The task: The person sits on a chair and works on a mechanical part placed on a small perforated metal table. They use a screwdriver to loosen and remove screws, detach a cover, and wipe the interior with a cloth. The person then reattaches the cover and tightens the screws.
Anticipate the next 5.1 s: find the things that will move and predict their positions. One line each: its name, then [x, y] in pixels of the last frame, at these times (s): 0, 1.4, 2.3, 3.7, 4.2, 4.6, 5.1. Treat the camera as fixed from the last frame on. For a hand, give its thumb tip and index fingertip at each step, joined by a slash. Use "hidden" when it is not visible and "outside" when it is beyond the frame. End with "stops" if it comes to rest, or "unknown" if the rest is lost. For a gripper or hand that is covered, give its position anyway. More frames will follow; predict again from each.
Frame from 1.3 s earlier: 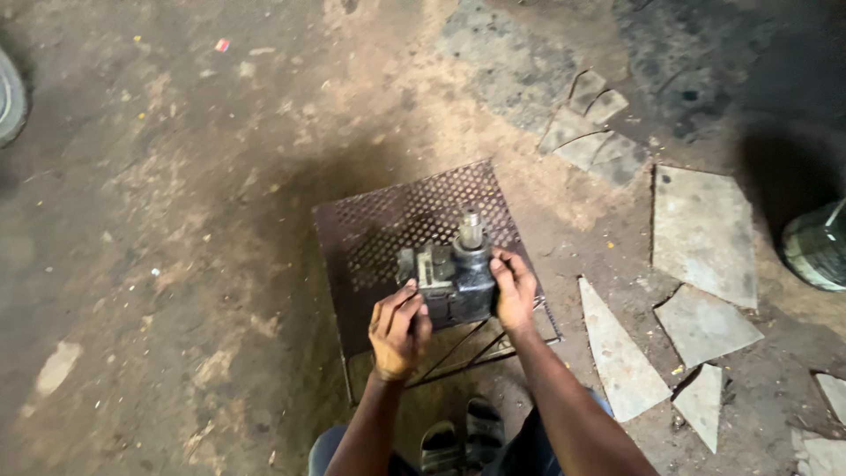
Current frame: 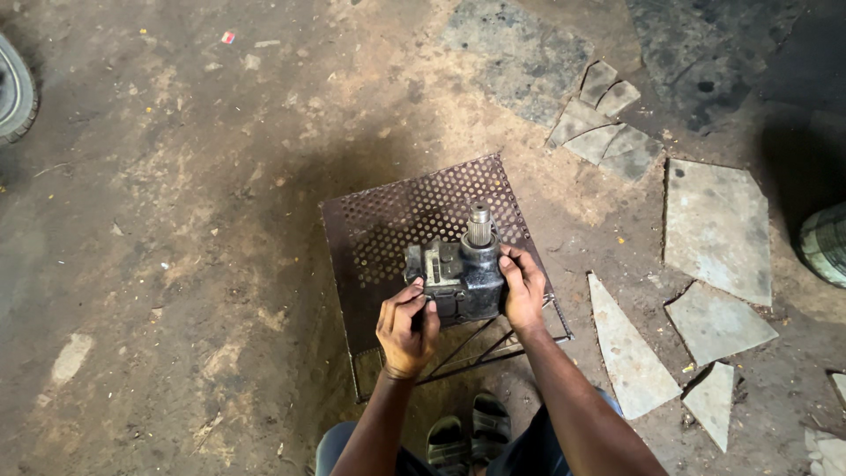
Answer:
left hand: [429, 302]/[423, 299] [429, 300]/[419, 297] [435, 291]/[428, 284] [402, 287]/[395, 281] [405, 287]/[410, 281] stops
right hand: [505, 260]/[499, 250] [506, 261]/[499, 253] [466, 294]/[465, 285] [462, 286]/[477, 278] [462, 294]/[467, 284] stops

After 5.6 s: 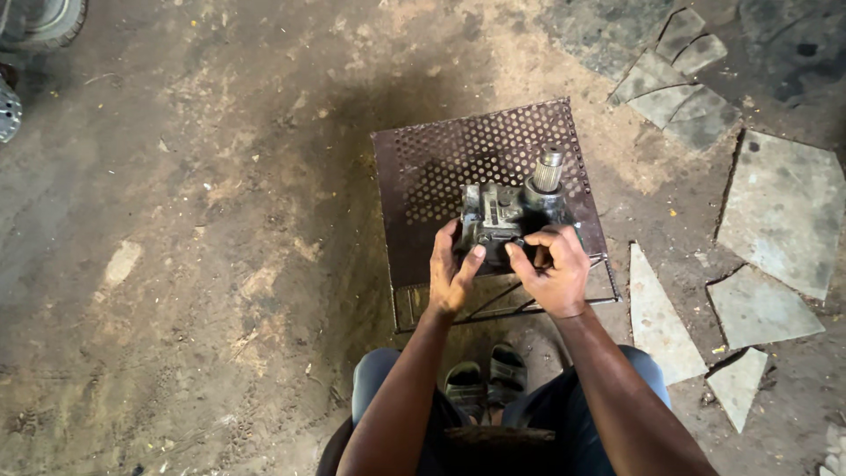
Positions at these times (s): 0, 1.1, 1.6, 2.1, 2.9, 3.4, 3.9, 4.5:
small dark bolt: [518, 241] [521, 244] [515, 242] [519, 237] [524, 230] [521, 231] [523, 232] [535, 240]
left hand: [480, 249]/[464, 220] [480, 250]/[480, 234] [489, 246]/[480, 238] [490, 240]/[477, 245] [474, 287]/[477, 244] [471, 294]/[488, 250] stops
right hand: [510, 247]/[527, 238] [512, 249]/[534, 242] [510, 251]/[525, 239] [510, 243]/[525, 235] [516, 239]/[535, 231] [518, 239]/[529, 227] [513, 238]/[533, 226] [533, 246]/[538, 231]

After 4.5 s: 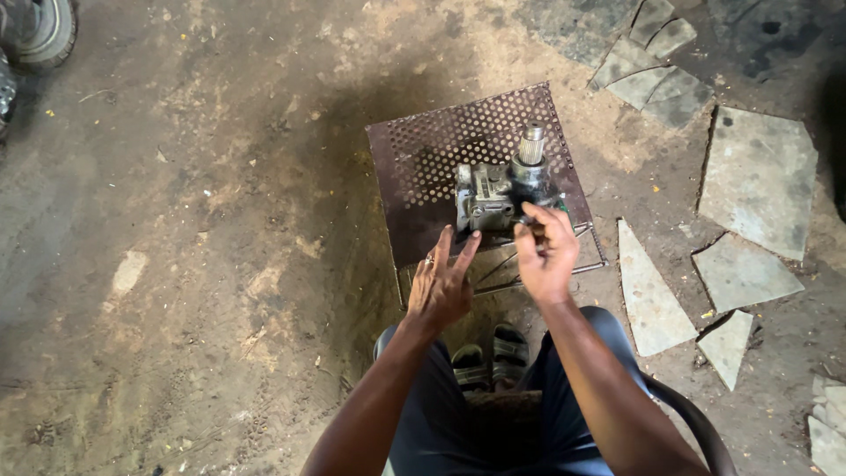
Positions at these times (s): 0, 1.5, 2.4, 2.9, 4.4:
left hand: [461, 276]/[475, 231] [461, 254]/[455, 248] stops
right hand: [521, 226]/[524, 211] [479, 223]/[476, 211] [479, 226]/[479, 209] [474, 228]/[484, 210] [477, 229]/[486, 206]

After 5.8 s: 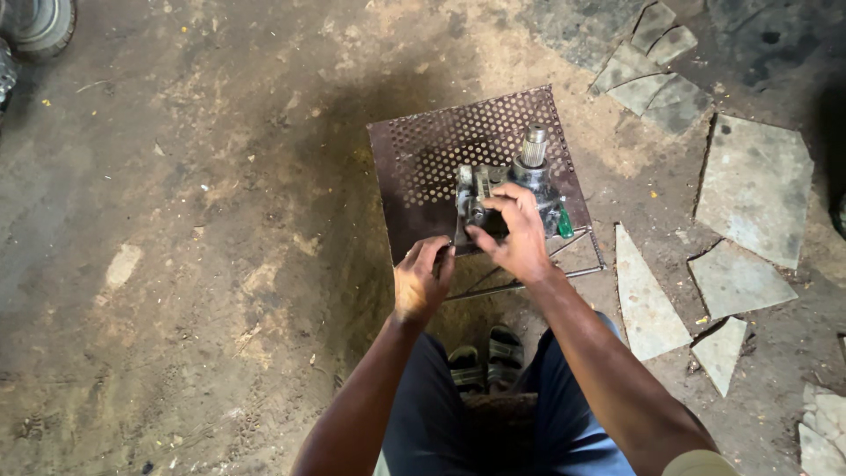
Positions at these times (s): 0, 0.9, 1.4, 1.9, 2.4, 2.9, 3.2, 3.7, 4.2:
small dark bolt: [477, 214] [474, 220] [475, 244] [409, 195] hidden hidden hidden hidden hidden
left hand: [450, 249]/[446, 241] [450, 249]/[446, 239] [462, 261]/[469, 236] [413, 198]/[409, 185] [430, 195]/[423, 184] [431, 201]/[426, 191] [437, 200]/[425, 195] [435, 200]/[422, 194] [480, 238]/[463, 238]
right hand: [477, 227]/[486, 204] [478, 226]/[472, 211] [478, 255]/[481, 217] [532, 233]/[533, 204] [530, 240]/[527, 200] [529, 241]/[528, 199] [529, 241]/[528, 198] [530, 241]/[527, 197] [524, 240]/[520, 194]

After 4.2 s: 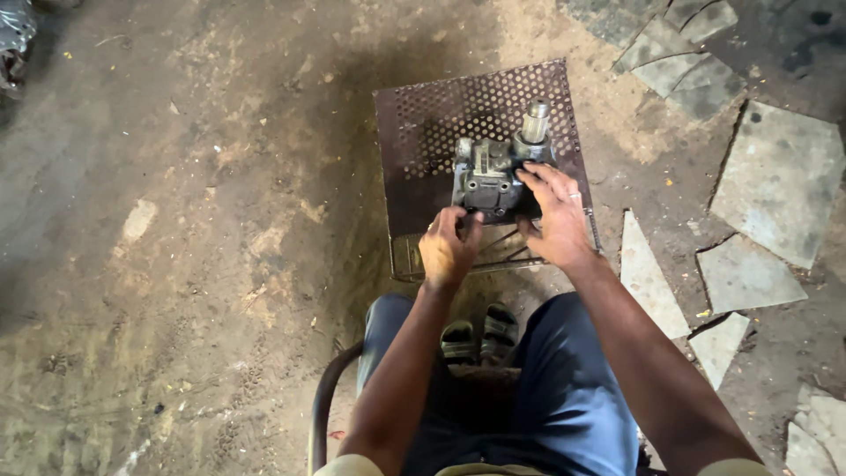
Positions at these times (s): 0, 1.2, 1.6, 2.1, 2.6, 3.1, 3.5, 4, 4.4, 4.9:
left hand: [477, 217]/[460, 216] [470, 213]/[478, 222] [460, 214]/[479, 220] [469, 216]/[474, 224] [470, 214]/[473, 222] [465, 213]/[476, 222] [461, 218]/[478, 224] [462, 217]/[480, 226] [473, 216]/[481, 218] [470, 213]/[478, 222]
right hand: [521, 222]/[520, 174] [514, 140]/[549, 128] [513, 139]/[551, 125] [512, 140]/[550, 130] [510, 143]/[545, 135] [509, 144]/[547, 130] [510, 142]/[546, 129] [512, 140]/[550, 125] [514, 139]/[549, 129] [513, 142]/[547, 133]

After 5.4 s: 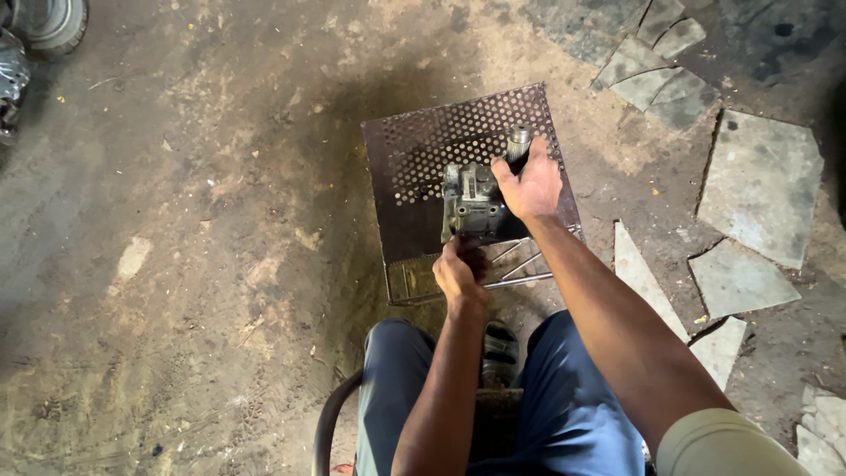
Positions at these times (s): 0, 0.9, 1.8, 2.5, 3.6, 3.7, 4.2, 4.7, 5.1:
left hand: [453, 240]/[470, 248] [475, 244]/[468, 240] [479, 240]/[460, 239] [469, 243]/[464, 240] [474, 238]/[464, 238] stops

